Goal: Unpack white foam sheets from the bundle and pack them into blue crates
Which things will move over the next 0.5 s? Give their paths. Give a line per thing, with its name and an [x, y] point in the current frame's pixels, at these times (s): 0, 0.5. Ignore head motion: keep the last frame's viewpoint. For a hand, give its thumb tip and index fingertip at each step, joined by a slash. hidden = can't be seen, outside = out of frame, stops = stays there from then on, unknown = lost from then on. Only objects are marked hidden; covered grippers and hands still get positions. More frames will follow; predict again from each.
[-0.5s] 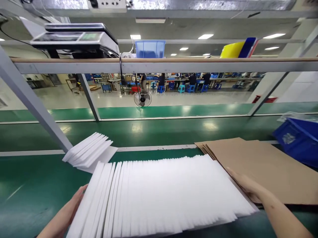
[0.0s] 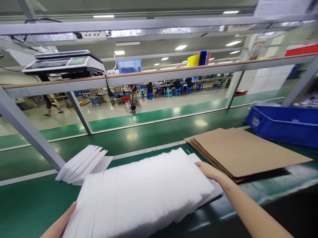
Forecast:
left hand: [78, 198]/[85, 205] [80, 199]/[91, 209]

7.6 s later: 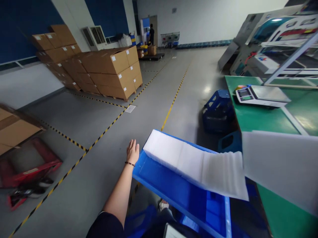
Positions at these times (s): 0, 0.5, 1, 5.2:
long stack of white foam sheets: [194, 164] [194, 164] [194, 164] [197, 180]
thin bunch of white foam sheets: hidden [153, 169] [146, 171] hidden
left hand: [138, 145]/[135, 140] [131, 160]/[134, 158] [135, 163]/[136, 160] [185, 168]/[180, 154]

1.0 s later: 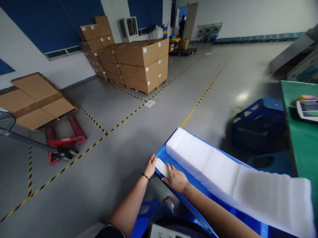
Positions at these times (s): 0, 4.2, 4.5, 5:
long stack of white foam sheets: [236, 182] [235, 196] [215, 177] [210, 172]
thin bunch of white foam sheets: [162, 167] hidden hidden outside
left hand: [155, 157]/[155, 154] [213, 178]/[209, 161] [234, 181]/[227, 163] [227, 177]/[225, 162]

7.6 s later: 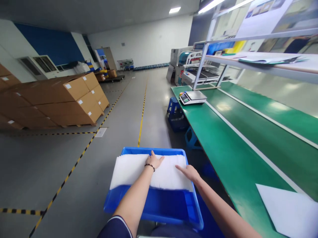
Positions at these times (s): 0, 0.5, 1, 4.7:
long stack of white foam sheets: [161, 172] [188, 170] [267, 187] hidden
short stack of white foam sheets: hidden [122, 168] [122, 168] [150, 176]
left hand: [164, 158]/[153, 152] [154, 143]/[158, 142] [234, 169]/[229, 167] [130, 179]/[130, 184]
right hand: [177, 165]/[183, 171] [223, 155]/[210, 155] outside/[302, 201] [154, 165]/[152, 155]

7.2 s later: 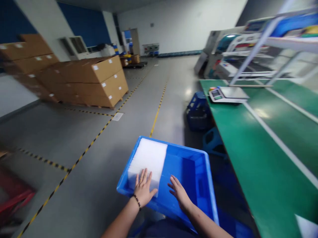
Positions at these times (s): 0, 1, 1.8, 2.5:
short stack of white foam sheets: [148, 164] hidden hidden [203, 232]
left hand: [155, 189]/[152, 172] outside outside unknown

